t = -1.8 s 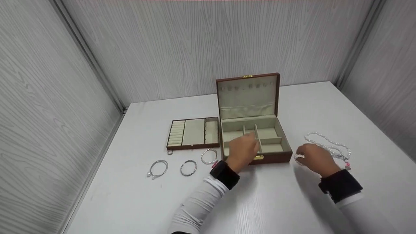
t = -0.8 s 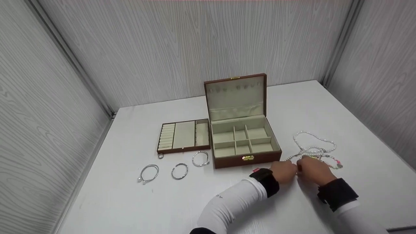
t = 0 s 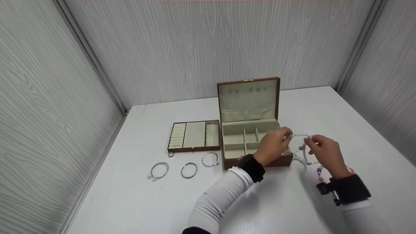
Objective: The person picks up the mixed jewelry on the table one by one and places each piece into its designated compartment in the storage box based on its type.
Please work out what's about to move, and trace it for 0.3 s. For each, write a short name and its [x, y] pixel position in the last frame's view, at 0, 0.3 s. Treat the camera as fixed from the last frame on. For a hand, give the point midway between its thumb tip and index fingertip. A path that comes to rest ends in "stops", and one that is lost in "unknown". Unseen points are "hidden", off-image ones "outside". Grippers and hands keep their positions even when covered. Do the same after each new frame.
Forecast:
white pearl necklace: [300, 144] [289, 137]
left hand: [288, 133] [273, 123]
right hand: [301, 137] [288, 125]

